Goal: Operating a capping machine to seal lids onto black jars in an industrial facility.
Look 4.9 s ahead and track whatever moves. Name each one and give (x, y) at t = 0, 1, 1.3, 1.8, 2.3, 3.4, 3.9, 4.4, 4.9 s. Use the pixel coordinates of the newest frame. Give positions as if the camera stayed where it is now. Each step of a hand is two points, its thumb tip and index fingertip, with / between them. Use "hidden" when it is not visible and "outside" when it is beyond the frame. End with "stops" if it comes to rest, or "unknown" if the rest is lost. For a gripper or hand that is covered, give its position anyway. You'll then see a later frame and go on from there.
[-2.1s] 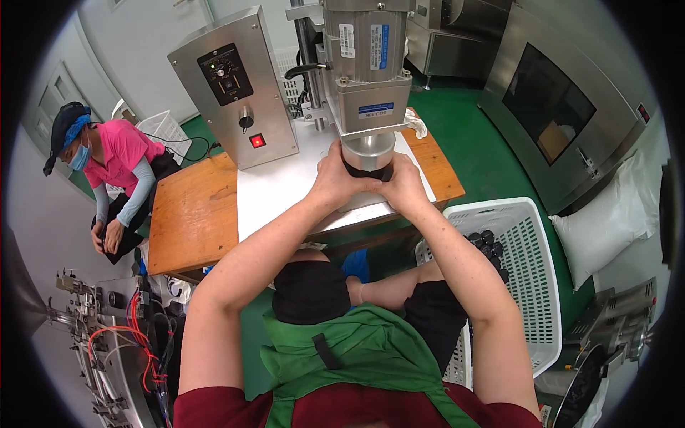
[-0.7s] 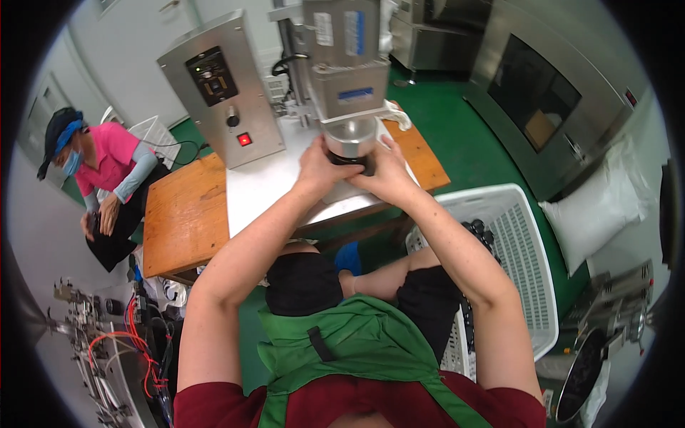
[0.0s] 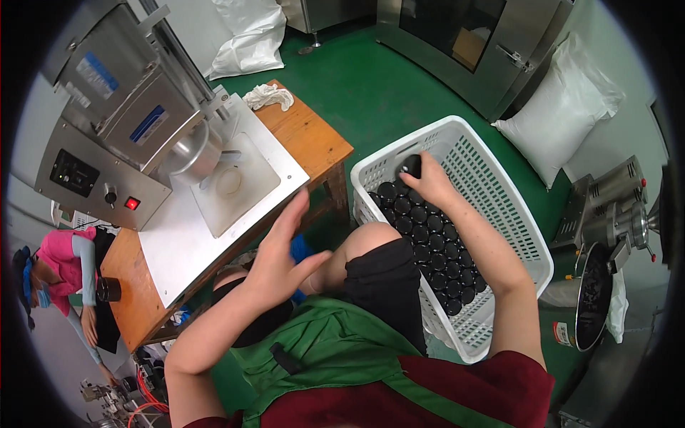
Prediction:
black lidded jar: (412, 168) (424, 175) hidden hidden hidden hidden hidden hidden hidden
black lidded jar: (108, 289) (106, 287) (112, 282) (187, 249) (203, 231) (213, 184) (217, 188) stops
left hand: (322, 258)/(299, 196) (118, 274)/(102, 287) (129, 267)/(115, 268) (245, 230)/(207, 204) (253, 234)/(217, 192) (251, 185)/(212, 152) (251, 184)/(212, 151) (250, 184)/(216, 155) (249, 186)/(222, 158)
right hand: (401, 178)/(418, 160) (424, 178)/(425, 159) (363, 191)/(353, 173) (248, 246)/(230, 197) (249, 230)/(238, 182) (242, 196)/(244, 159) (241, 196)/(244, 162) stops

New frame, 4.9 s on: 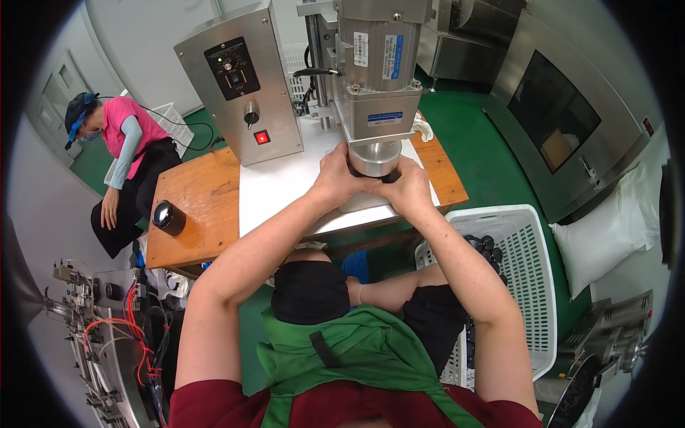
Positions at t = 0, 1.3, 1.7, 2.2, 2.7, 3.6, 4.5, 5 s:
black lidded jar: (375, 174) (486, 248) (483, 241) hidden hidden hidden hidden hidden
black lidded jar: (169, 217) (169, 217) (169, 217) (192, 209) (360, 203) (373, 164) (372, 169) (373, 173)
left hand: (378, 185)/(358, 150) (279, 279)/(281, 256) (184, 229)/(141, 227) (210, 210)/(186, 199) (370, 227)/(342, 183) (377, 190)/(355, 145) (379, 185)/(361, 154) (382, 186)/(357, 148)
right hand: (367, 188)/(382, 169) (478, 248)/(491, 255) (487, 243)/(497, 236) (482, 228)/(480, 216) (368, 238)/(374, 193) (371, 187)/(387, 150) (369, 189)/(382, 164) (369, 188)/(384, 169)

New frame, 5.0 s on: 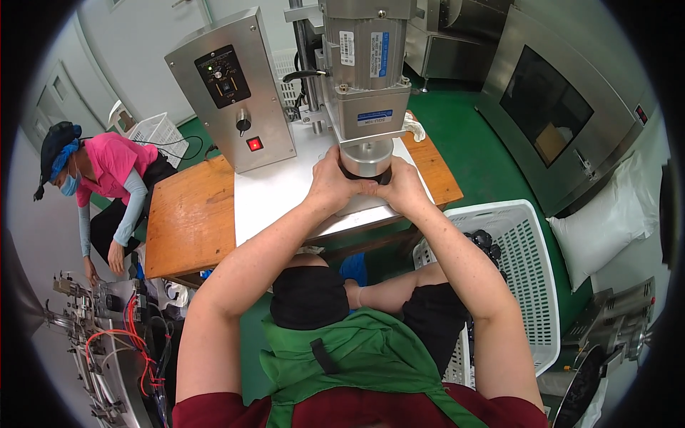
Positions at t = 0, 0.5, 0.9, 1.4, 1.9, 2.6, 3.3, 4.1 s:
black lidded jar: (366, 175) (365, 175) (366, 177) (364, 210) (483, 242) (491, 243) hidden hidden
left hand: (376, 187)/(349, 151) (372, 187)/(348, 153) (374, 189)/(348, 155) (370, 235)/(343, 184) (418, 288)/(430, 235) (389, 304)/(399, 280) (386, 293)/(389, 274) (366, 280)/(361, 269)
right hand: (364, 190)/(377, 170) (362, 189)/(378, 172) (362, 190)/(378, 173) (367, 236)/(389, 183) (477, 250)/(496, 237) (490, 242)/(495, 249) (404, 263)/(403, 258) (383, 278)/(383, 269)

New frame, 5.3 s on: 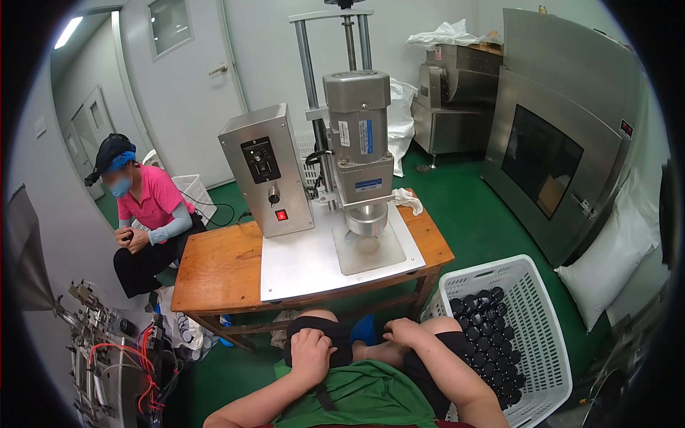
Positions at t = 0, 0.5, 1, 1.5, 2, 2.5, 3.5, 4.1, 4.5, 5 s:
black lidded jar: hidden (192, 253) (192, 253) (192, 253) (201, 261) (311, 270) (318, 263) (321, 262) (326, 263) (363, 244)
left hand: (334, 353)/(328, 344) (342, 377)/(332, 374) (350, 362)/(343, 362) (214, 256)/(177, 249) (228, 257)/(204, 248) (346, 285)/(324, 251) (343, 284)/(330, 247) (339, 285)/(327, 247) (339, 290)/(332, 251) (366, 270)/(355, 230)
right hand: (383, 336)/(386, 328) (383, 339)/(386, 331) (389, 339)/(390, 332) (393, 338)/(394, 329) (397, 335)/(397, 326) (383, 307)/(381, 294) (346, 289)/(352, 260) (337, 287)/(352, 251) (338, 287)/(352, 255) (369, 265)/(383, 231)

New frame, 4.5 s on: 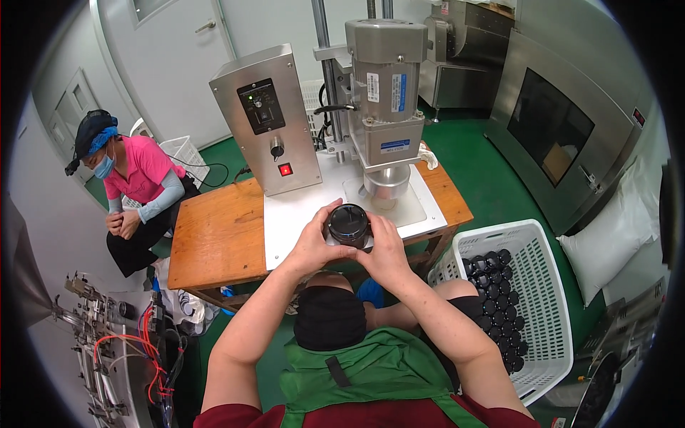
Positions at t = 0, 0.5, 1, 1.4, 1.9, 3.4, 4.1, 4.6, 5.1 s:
black lidded jar: (348, 227) (384, 203) (382, 195) (383, 196) (384, 200) (396, 243) (518, 280) (513, 275) hidden
black lidded jar: hidden (198, 226) (198, 226) (198, 226) (198, 226) (198, 226) (198, 226) (198, 226) (214, 227)
left hand: (354, 253)/(343, 208) (381, 229)/(367, 185) (389, 215)/(371, 174) (392, 213)/(369, 178) (391, 212)/(367, 182) (388, 268)/(374, 218) (348, 302)/(357, 267) (233, 270)/(216, 252) (226, 228)/(203, 211)
right hand: (351, 249)/(367, 213) (384, 224)/(400, 186) (381, 214)/(393, 188) (383, 213)/(394, 191) (385, 215)/(395, 195) (384, 263)/(406, 218) (511, 273)/(522, 282) (507, 281)/(513, 282) (501, 268)/(506, 254)

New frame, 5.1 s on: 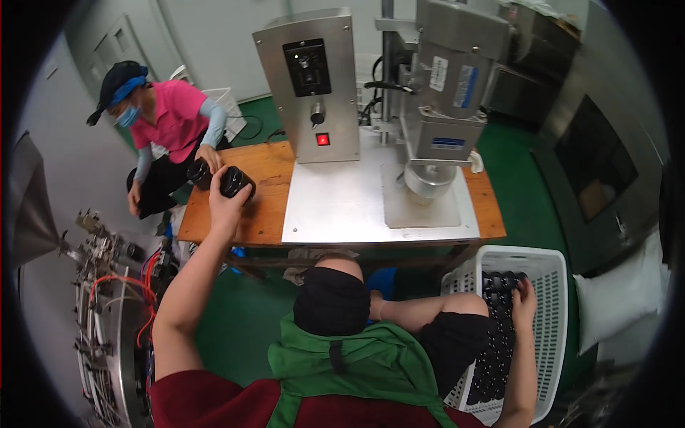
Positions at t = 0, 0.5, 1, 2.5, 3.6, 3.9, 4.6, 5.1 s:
black lidded jar: (237, 184) (391, 209) (410, 203) (421, 192) (419, 194) (415, 189) (520, 301) (504, 302)
left hand: (249, 187)/(229, 166) (399, 238)/(377, 172) (410, 232)/(387, 166) (428, 206)/(410, 166) (425, 206)/(409, 167) (422, 211)/(405, 166) (396, 317)/(426, 286) (257, 267)/(252, 244)
right hand: (515, 292)/(524, 279) (417, 248)/(433, 215) (408, 232)/(430, 189) (419, 208)/(435, 188) (417, 207)/(433, 194) (420, 214)/(439, 180) (513, 297)/(528, 300) (505, 296)/(510, 308)

